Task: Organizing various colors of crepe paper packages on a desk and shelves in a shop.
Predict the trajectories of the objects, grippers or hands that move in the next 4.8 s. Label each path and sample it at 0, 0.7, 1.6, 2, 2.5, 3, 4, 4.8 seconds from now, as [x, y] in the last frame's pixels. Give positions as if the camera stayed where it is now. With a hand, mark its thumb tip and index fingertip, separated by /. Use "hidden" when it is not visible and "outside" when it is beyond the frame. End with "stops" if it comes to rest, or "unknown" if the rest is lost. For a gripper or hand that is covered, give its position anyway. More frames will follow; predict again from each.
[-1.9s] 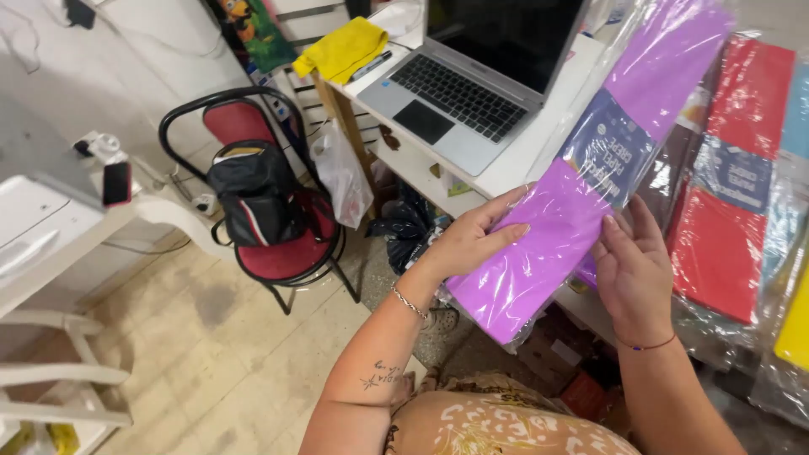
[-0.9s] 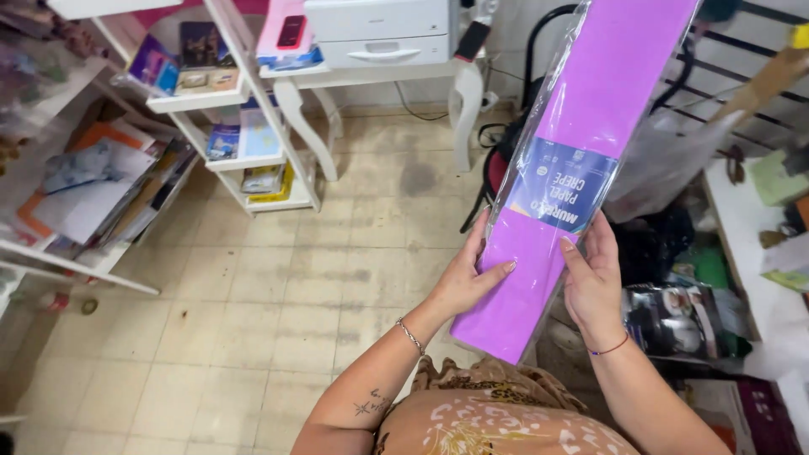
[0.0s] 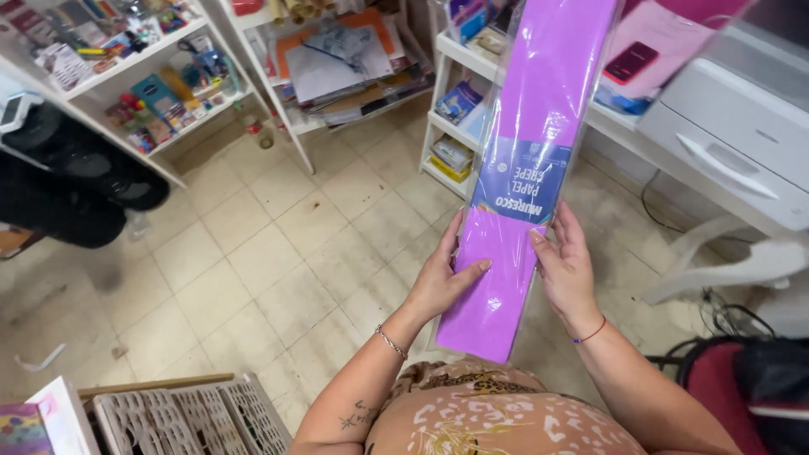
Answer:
purple crepe paper package: [526, 164] [253, 43] outside outside outside outside outside outside
left hand: [490, 262]/[460, 209] [278, 137]/[259, 110] [208, 1]/[194, 4] outside outside outside outside outside
right hand: [539, 236]/[565, 201] [325, 121]/[340, 92] outside outside outside outside outside outside

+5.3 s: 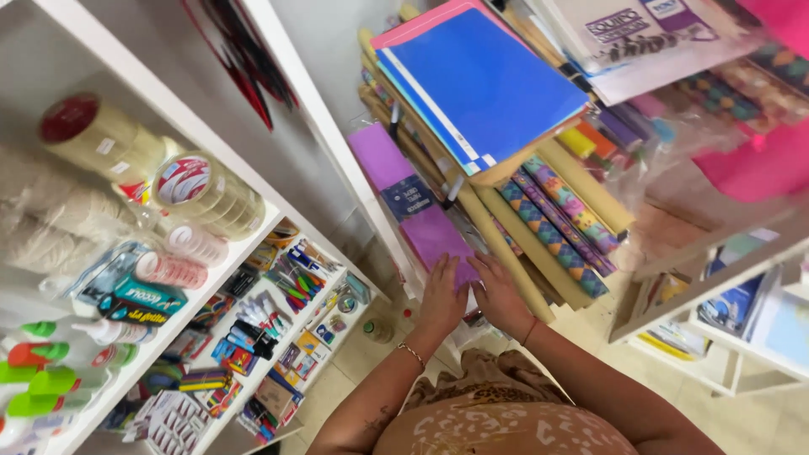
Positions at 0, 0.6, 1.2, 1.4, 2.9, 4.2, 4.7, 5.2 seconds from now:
left hand: [467, 284]/[459, 256] [677, 399]/[688, 362] outside outside unknown
right hand: [473, 282]/[467, 256] [689, 412]/[704, 383] outside outside unknown

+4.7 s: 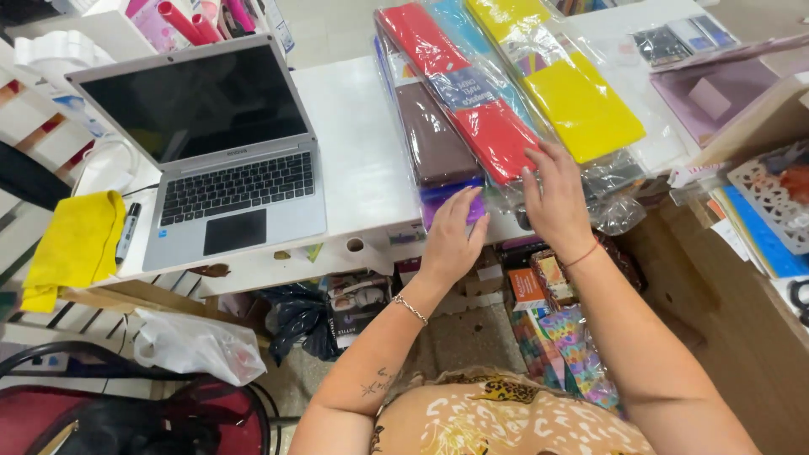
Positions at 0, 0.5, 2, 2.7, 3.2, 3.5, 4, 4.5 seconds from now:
red crepe paper package: [461, 91] [463, 92] [495, 183] [445, 249] outside outside outside hidden
left hand: [485, 216]/[480, 189] [474, 167]/[464, 143] [490, 213]/[455, 191] [443, 300]/[419, 266] outside outside outside unknown
right hand: [523, 169]/[523, 149] [497, 163]/[510, 134] [533, 197]/[543, 195] [476, 269]/[483, 214] outside/[351, 450] outside outside unknown

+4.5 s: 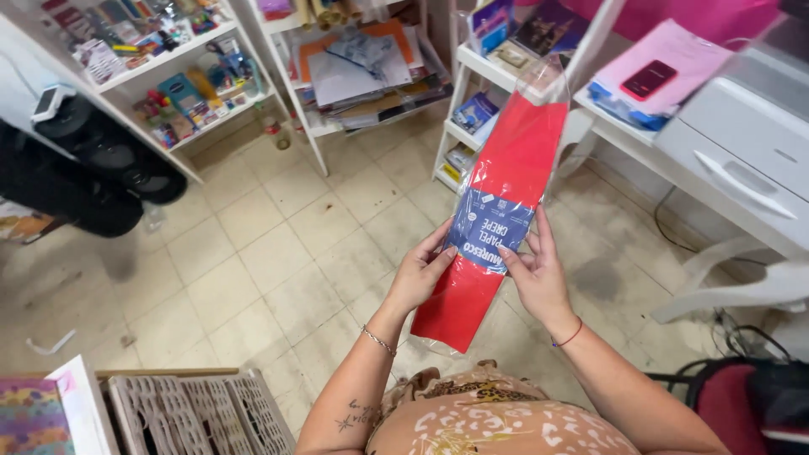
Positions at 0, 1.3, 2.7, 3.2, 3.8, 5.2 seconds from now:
red crepe paper package: [490, 227] [295, 62] outside outside outside outside
left hand: [459, 251]/[459, 218] [259, 47]/[249, 30] outside outside outside outside
right hand: [503, 252]/[545, 207] [290, 42]/[298, 5] outside outside outside outside

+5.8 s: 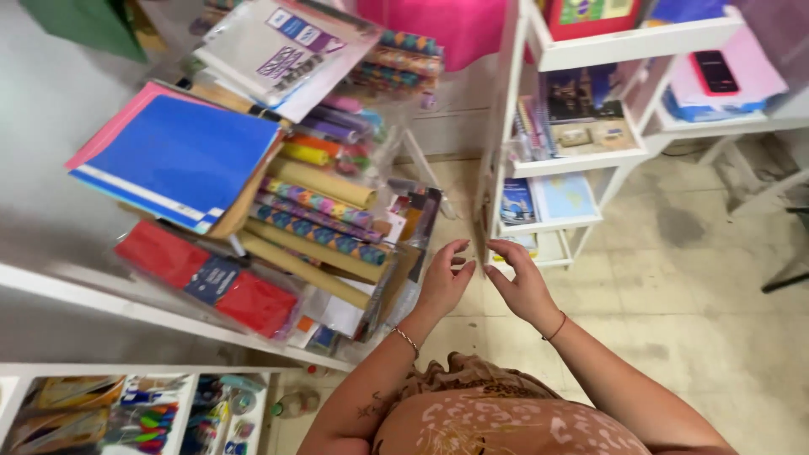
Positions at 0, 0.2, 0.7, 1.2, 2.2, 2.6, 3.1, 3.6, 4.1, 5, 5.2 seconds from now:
left hand: [474, 263]/[467, 240] [561, 272]/[554, 247] [750, 293]/[757, 270] outside outside outside outside outside unknown
right hand: [485, 268]/[487, 244] [571, 278]/[576, 256] [768, 309]/[787, 291] outside outside outside outside outside unknown

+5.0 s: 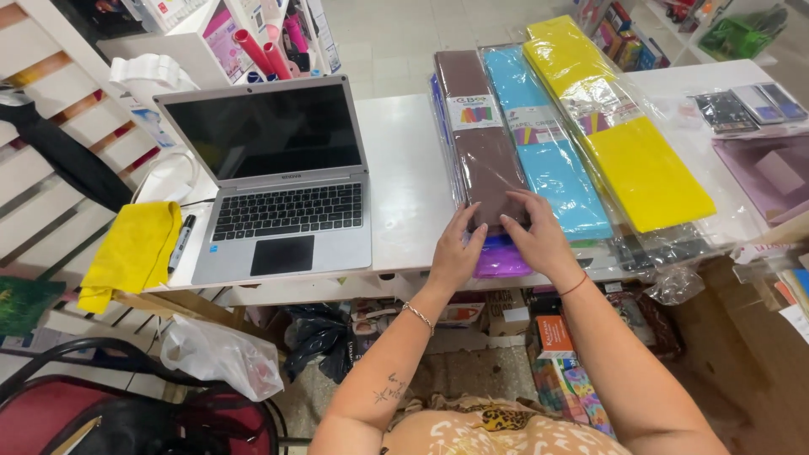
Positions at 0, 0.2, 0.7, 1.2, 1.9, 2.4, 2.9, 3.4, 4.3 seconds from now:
brown crepe paper package: [480, 136] [481, 134] [483, 177] [479, 187] [473, 223] [455, 266] [398, 348] outside hidden
left hand: [486, 225]/[479, 203] [487, 227]/[485, 206] [484, 273]/[458, 243] [473, 241]/[451, 225] [464, 283]/[437, 247] [459, 347]/[428, 298] outside/[393, 446] outside unknown
right hand: [503, 217]/[508, 193] [501, 220]/[502, 198] [511, 268]/[505, 248] [503, 264]/[512, 231] [480, 267]/[498, 243] [480, 318]/[489, 270] [455, 433]/[446, 366] outside unknown

